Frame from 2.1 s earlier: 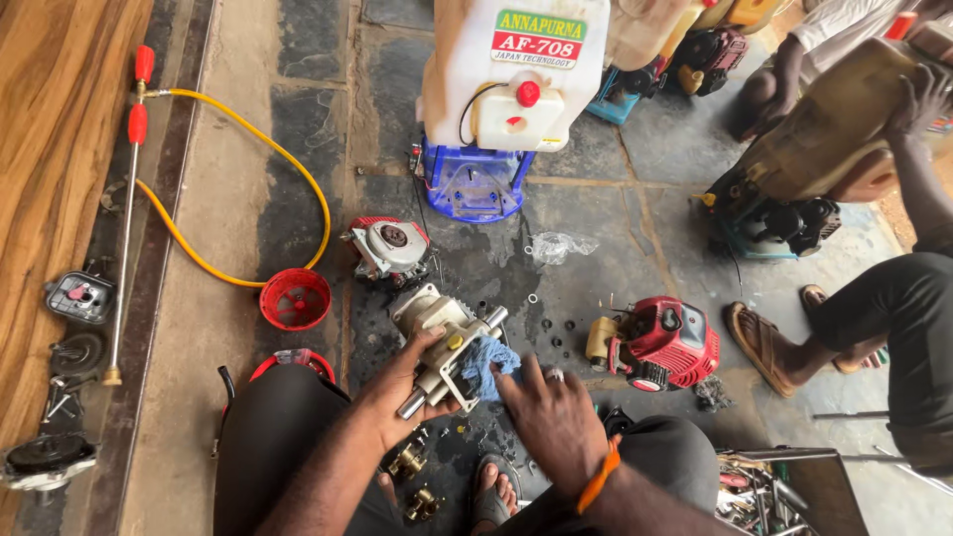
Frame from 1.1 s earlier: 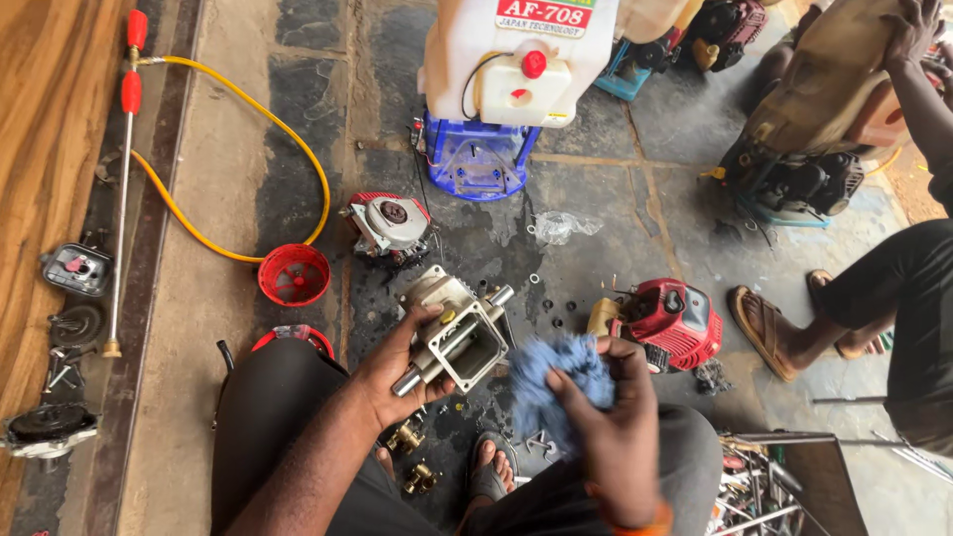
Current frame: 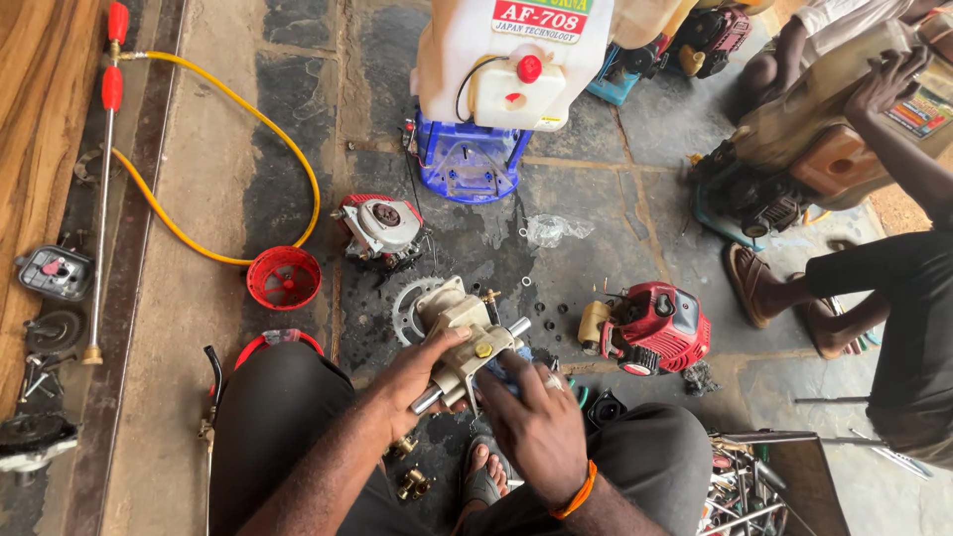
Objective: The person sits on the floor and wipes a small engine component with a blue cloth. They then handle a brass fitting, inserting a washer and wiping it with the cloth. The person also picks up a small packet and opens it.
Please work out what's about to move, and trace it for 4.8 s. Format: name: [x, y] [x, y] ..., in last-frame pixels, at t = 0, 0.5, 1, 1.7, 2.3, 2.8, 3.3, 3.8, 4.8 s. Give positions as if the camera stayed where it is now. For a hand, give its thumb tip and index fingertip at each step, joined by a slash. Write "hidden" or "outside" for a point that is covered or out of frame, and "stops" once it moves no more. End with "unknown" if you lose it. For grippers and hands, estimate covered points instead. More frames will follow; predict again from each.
beige metal pump housing with steel shaft and yellow cap: [465, 342] [463, 340] [469, 343] [466, 346] [463, 347] [456, 339] [455, 335] [376, 286] [454, 342]
blue cloth: [506, 371] [501, 376] [511, 371] [501, 388] [544, 412] [508, 387] [476, 456] [541, 385] [541, 346]
left hand: [460, 329]/[475, 346] [457, 327]/[474, 349] [467, 336]/[476, 360] [465, 343]/[474, 354] [444, 323]/[469, 345] [451, 331]/[467, 345] [457, 353]/[436, 307] [356, 276]/[378, 262] [453, 348]/[434, 313]
right hand: [487, 402]/[479, 370] [495, 381]/[510, 365] [492, 407]/[487, 376] [489, 421]/[482, 397] [542, 392]/[559, 385] [490, 410]/[486, 379] [462, 442]/[453, 405] [558, 369]/[549, 385] [541, 329]/[535, 326]

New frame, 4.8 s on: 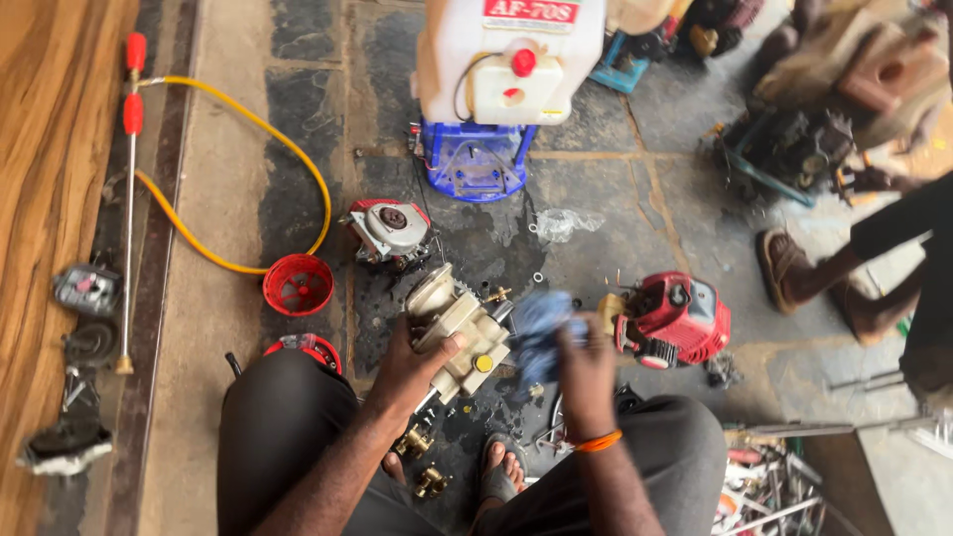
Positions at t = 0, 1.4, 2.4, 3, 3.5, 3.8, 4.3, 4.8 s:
beige metal pump housing with steel shaft and yellow cap: [459, 335] [509, 426] [459, 335] [458, 355] [462, 350] [471, 357] [437, 373] [442, 336]
blue cloth: [543, 333] [493, 358] [522, 271] [460, 320] [586, 303] [513, 332] [537, 325] [520, 330]
left hand: [457, 340]/[439, 308] [525, 389]/[521, 370] [447, 306]/[445, 305] [443, 320]/[448, 306] [427, 312]/[452, 318] [461, 322]/[448, 321] [401, 307]/[442, 320] [414, 308]/[453, 310]
right hand: [543, 317]/[537, 314] [498, 358]/[502, 330] [517, 335]/[511, 321] [502, 342]/[502, 316] [601, 310]/[568, 306] [516, 344]/[506, 323] [570, 311]/[546, 299] [533, 323]/[525, 318]

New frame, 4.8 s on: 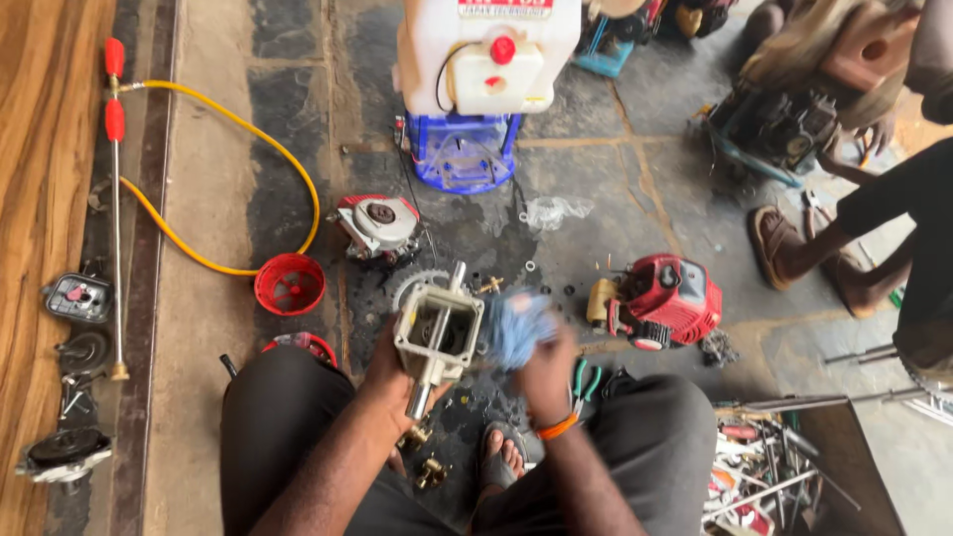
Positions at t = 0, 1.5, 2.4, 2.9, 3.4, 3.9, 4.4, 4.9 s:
beige metal pump housing with steel shaft and yellow cap: [439, 333] [434, 315] [413, 242] [488, 324] [442, 357] [426, 355] [422, 365] [415, 355]
blue cloth: [517, 328] [423, 442] [547, 427] [535, 357] [581, 427] [456, 448] [467, 489] [463, 369]
left hand: [411, 306]/[449, 307] [371, 297]/[383, 295] [364, 117]/[402, 151] [482, 196]/[469, 185] [420, 269]/[424, 258] [397, 276]/[402, 275] [394, 293]/[409, 305] [371, 293]/[406, 303]
right hand: [529, 320]/[522, 316] [458, 459]/[443, 422] [551, 392]/[544, 361] [496, 382]/[504, 345] [484, 444]/[470, 390] [458, 469]/[446, 412] [495, 422]/[451, 412] [471, 380]/[484, 335]

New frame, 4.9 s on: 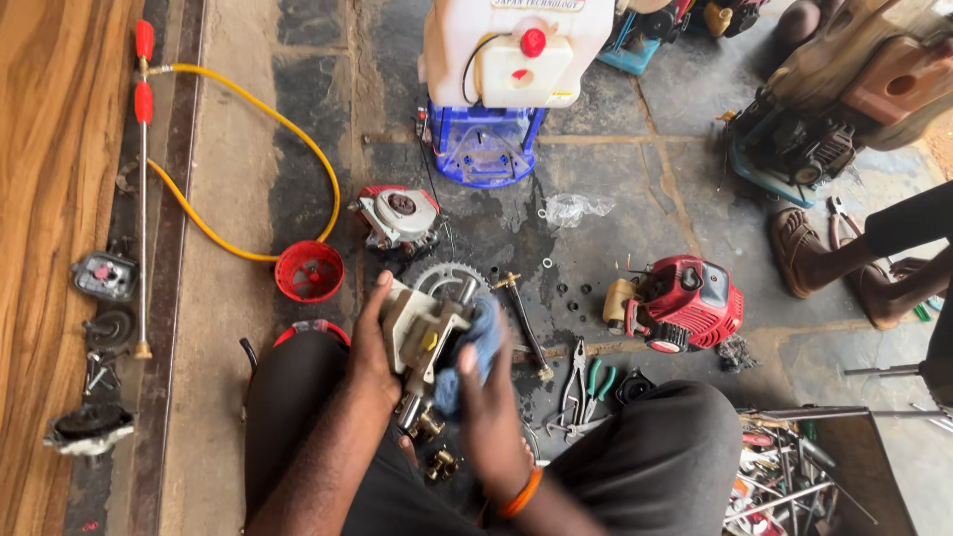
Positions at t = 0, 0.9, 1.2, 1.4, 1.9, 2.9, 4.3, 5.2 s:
beige metal pump housing with steel shaft and yellow cap: [421, 338] [446, 358] [450, 341] [450, 340] [436, 328] [462, 298] [462, 287] [457, 287]
blue cloth: [469, 351] [577, 359] [531, 387] [486, 379] [545, 389] [494, 287] [525, 347] [521, 349]
left hand: [381, 276]/[414, 288] [406, 282]/[443, 302] [396, 284]/[421, 300] [403, 289]/[418, 295] [407, 313]/[408, 326] [446, 308]/[453, 322] [465, 306]/[460, 322] [457, 304]/[435, 324]
right hand: [477, 361]/[490, 319] [562, 337]/[553, 333] [528, 368]/[532, 343] [491, 402]/[469, 366] [562, 348]/[546, 344] [489, 273]/[496, 270] [516, 308]/[519, 313] [511, 317]/[514, 322]

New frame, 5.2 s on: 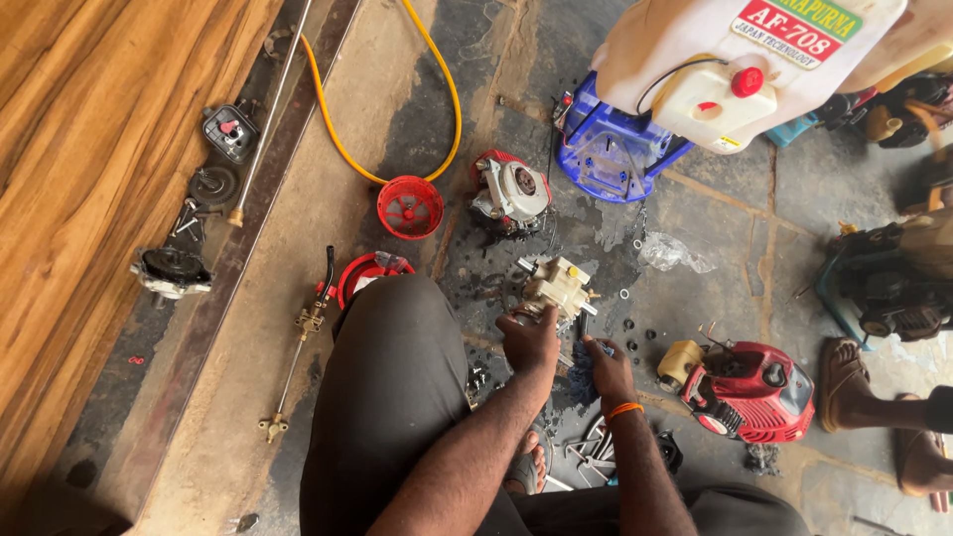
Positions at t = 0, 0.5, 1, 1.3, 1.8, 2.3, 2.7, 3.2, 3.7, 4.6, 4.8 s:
blue cloth: [582, 374] [570, 366] [565, 379] [563, 376] [564, 373] [543, 376] [529, 385] [551, 368] [567, 365] [558, 367] [547, 372]
left hand: [551, 307]/[516, 316] [557, 315]/[523, 325] [574, 328]/[539, 329] [568, 328]/[538, 342] [556, 324]/[529, 336] [547, 317]/[533, 352] [541, 310]/[515, 334] [549, 317]/[510, 327] [559, 319]/[523, 321] [544, 319]/[527, 316] [534, 307]/[502, 305]
right hand: [587, 339]/[584, 344] [581, 325]/[572, 328] [576, 327]/[558, 321] [577, 329]/[561, 321] [565, 323]/[557, 314] [546, 328]/[542, 312] [536, 338]/[531, 316] [561, 324]/[550, 314] [580, 325]/[560, 313] [570, 325]/[551, 323] [560, 326]/[542, 321]

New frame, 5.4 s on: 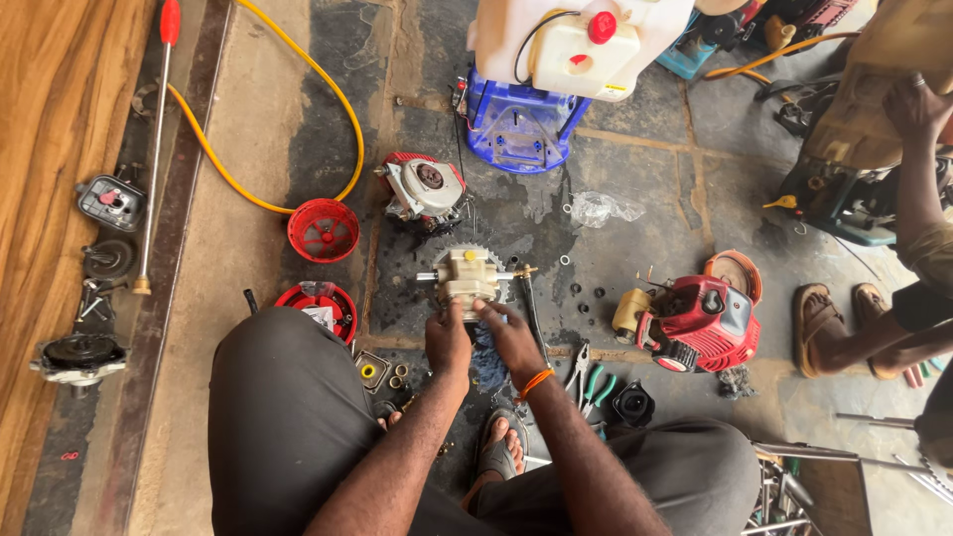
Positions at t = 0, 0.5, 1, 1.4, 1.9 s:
blue cloth: [487, 359] [481, 367] [487, 360] [464, 392] [462, 398]
left hand: [459, 298]/[453, 310] [439, 303]/[434, 310] [426, 293]/[413, 320] [490, 380]/[493, 397] [301, 345]/[238, 305]
right hand: [480, 305]/[480, 307] [464, 312]/[466, 309] [494, 294]/[489, 315] [480, 377]/[487, 388] [454, 416]/[459, 398]

